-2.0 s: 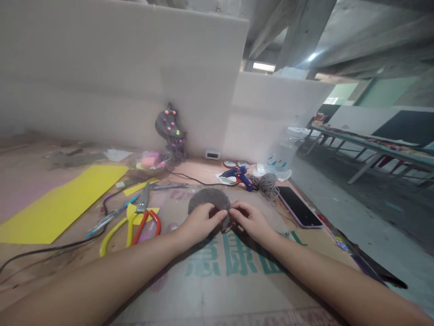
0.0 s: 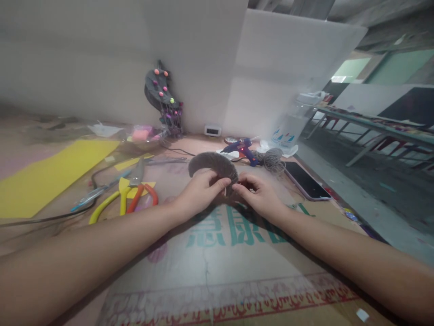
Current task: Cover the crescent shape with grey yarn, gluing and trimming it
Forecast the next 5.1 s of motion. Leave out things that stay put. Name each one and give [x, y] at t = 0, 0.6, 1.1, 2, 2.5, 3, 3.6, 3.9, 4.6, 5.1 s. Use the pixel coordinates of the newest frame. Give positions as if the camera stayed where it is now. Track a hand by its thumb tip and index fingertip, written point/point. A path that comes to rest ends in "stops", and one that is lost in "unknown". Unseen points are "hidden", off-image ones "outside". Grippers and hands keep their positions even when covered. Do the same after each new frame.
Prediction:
grey yarn-wrapped crescent: [214, 163] [220, 152] [223, 151] [219, 145] [217, 149] [210, 148] [203, 142] stops
blue hot glue gun: [241, 149] [241, 149] [241, 149] [241, 149] [247, 148] [252, 149] [265, 173] [263, 177] [260, 178] [259, 178]
left hand: [230, 180]/[223, 193] [228, 176]/[232, 173] [226, 172]/[228, 172] [220, 170]/[222, 179] [222, 174]/[223, 176] [222, 167]/[218, 173] [214, 164]/[211, 166] stops
right hand: [232, 185]/[235, 190] [236, 182]/[232, 184] [233, 184]/[231, 188] [249, 169]/[245, 169] [243, 156]/[244, 149] [248, 159]/[251, 165] [253, 179]/[253, 185] [250, 183]/[251, 189] [249, 184]/[248, 182] [247, 184]/[247, 185]

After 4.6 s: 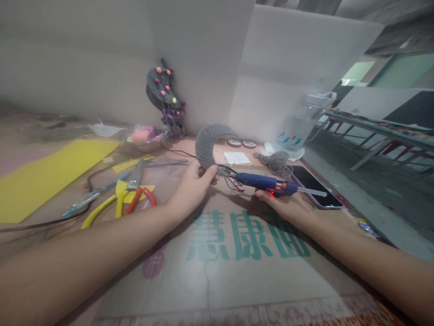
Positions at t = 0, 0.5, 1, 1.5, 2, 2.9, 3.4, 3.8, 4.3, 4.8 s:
grey yarn-wrapped crescent: [205, 142] [205, 142] [205, 143] [206, 144] [208, 145] [208, 144] [209, 146] [219, 153] [221, 155] [234, 187]
blue hot glue gun: [269, 185] [268, 185] [266, 183] [280, 160] [251, 150] [255, 152] stops
left hand: [218, 167]/[214, 169] [219, 166]/[214, 169] [218, 166]/[213, 169] [221, 167]/[215, 169] [220, 168]/[216, 170] [224, 168]/[219, 171] [226, 171]/[220, 174] [229, 180]/[225, 181] [231, 180]/[209, 151] [232, 190]/[237, 190]
right hand: [255, 190]/[254, 188] [253, 191]/[252, 191] [254, 188]/[253, 192] [269, 165]/[264, 175] [246, 155]/[249, 156] [231, 204]/[230, 192] [233, 196]/[230, 201] [247, 178]/[244, 182] [241, 197]/[237, 200] [245, 190]/[241, 193]

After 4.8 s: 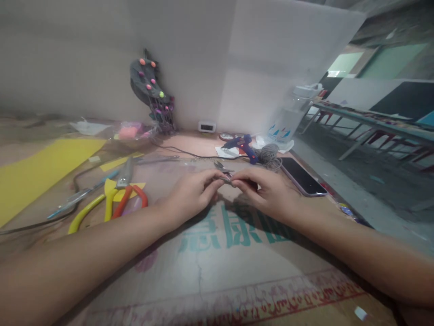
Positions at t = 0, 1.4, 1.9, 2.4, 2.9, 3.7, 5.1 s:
grey yarn-wrapped crescent: [224, 179] [220, 168] [217, 158] [211, 146] [214, 150] [217, 153] [211, 146]
left hand: [222, 182]/[227, 183] [228, 199]/[229, 184] [226, 191]/[225, 179] [223, 192]/[224, 179] [223, 196]/[228, 179] [232, 202]/[227, 181] [224, 196]/[227, 175]
right hand: [234, 182]/[231, 185] [235, 180]/[231, 182] [239, 178]/[237, 181] [240, 184]/[238, 189] [240, 185]/[237, 190] [245, 185]/[242, 190] [245, 191]/[241, 196]

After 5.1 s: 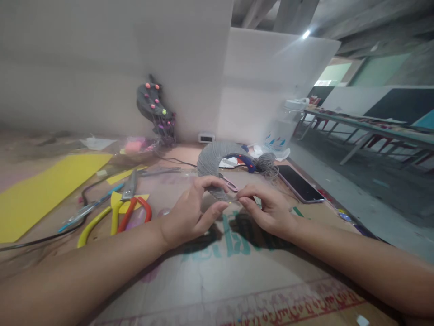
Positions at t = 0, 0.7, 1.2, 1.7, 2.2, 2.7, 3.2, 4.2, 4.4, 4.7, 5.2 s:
grey yarn-wrapped crescent: [210, 159] [214, 164] [208, 158] [206, 162] [207, 162] [215, 186] [213, 159] [202, 168] stops
left hand: [223, 206]/[225, 186] [225, 213]/[228, 190] [212, 194]/[222, 179] [218, 194]/[228, 176] [218, 194]/[231, 180] [212, 188]/[225, 180] [217, 192]/[230, 178] [213, 184]/[220, 169] [214, 185]/[221, 170] [215, 187]/[223, 171] [215, 189]/[223, 171]
right hand: [242, 200]/[239, 205] [239, 201]/[237, 207] [237, 188]/[231, 177] [244, 191]/[246, 199] [235, 187]/[237, 199] [245, 170]/[242, 170] [238, 184]/[232, 181] [243, 186]/[237, 176] [241, 189]/[235, 178] [242, 189]/[234, 179] [241, 194]/[234, 180]

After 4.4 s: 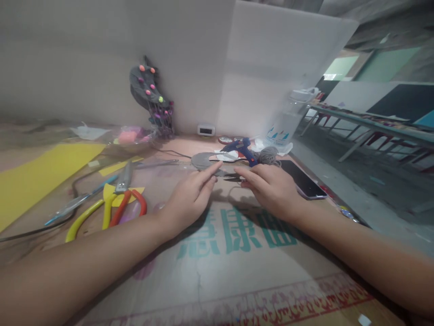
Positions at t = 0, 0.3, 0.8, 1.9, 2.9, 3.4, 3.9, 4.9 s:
grey yarn-wrapped crescent: [201, 161] [202, 161] [203, 160] [202, 163] [202, 162] [209, 156] [233, 167] [218, 162]
small pink thread snips: [236, 178] [235, 179] [234, 179] [235, 178] [235, 178] [245, 174] [247, 186] [247, 192]
left hand: [214, 179]/[221, 163] [215, 181]/[224, 164] [215, 182]/[224, 164] [215, 181]/[223, 163] [216, 182]/[222, 163] [217, 175]/[224, 176] unknown
right hand: [242, 184]/[235, 171] [243, 184]/[234, 173] [242, 189]/[235, 174] [244, 187]/[236, 173] [244, 189]/[234, 173] [248, 180]/[240, 171] [228, 185]/[239, 195] [229, 192]/[231, 197]

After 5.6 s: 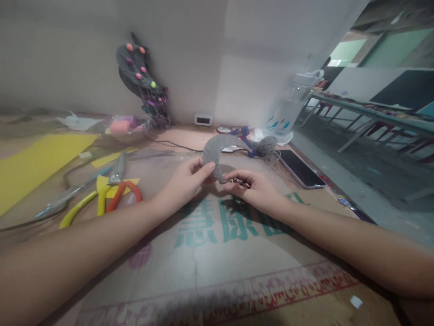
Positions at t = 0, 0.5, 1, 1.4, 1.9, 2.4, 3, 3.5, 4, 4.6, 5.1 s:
grey yarn-wrapped crescent: [214, 149] [217, 150] [216, 150] [213, 147] [214, 148] [215, 149] [216, 149] [206, 137] [222, 217] [199, 221] [186, 187]
small pink thread snips: [241, 182] [243, 181] [243, 182] [239, 173] [233, 175] [230, 177] [228, 179] [230, 163] [229, 168] stops
left hand: [217, 165]/[210, 176] [219, 167]/[211, 178] [219, 166]/[212, 177] [216, 163]/[209, 176] [215, 162]/[209, 176] [216, 164]/[208, 176] [218, 165]/[209, 176] [208, 156]/[204, 169] [219, 189]/[219, 179] [219, 189]/[225, 180] [228, 191]/[230, 187]
right hand: [223, 186]/[223, 184] [221, 184]/[226, 190] [225, 182]/[224, 188] [233, 171]/[228, 170] [236, 174]/[228, 169] [233, 180]/[226, 172] [232, 180]/[226, 176] [239, 168]/[229, 157] [234, 174]/[234, 193] [236, 167]/[234, 177] [229, 177]/[237, 189]

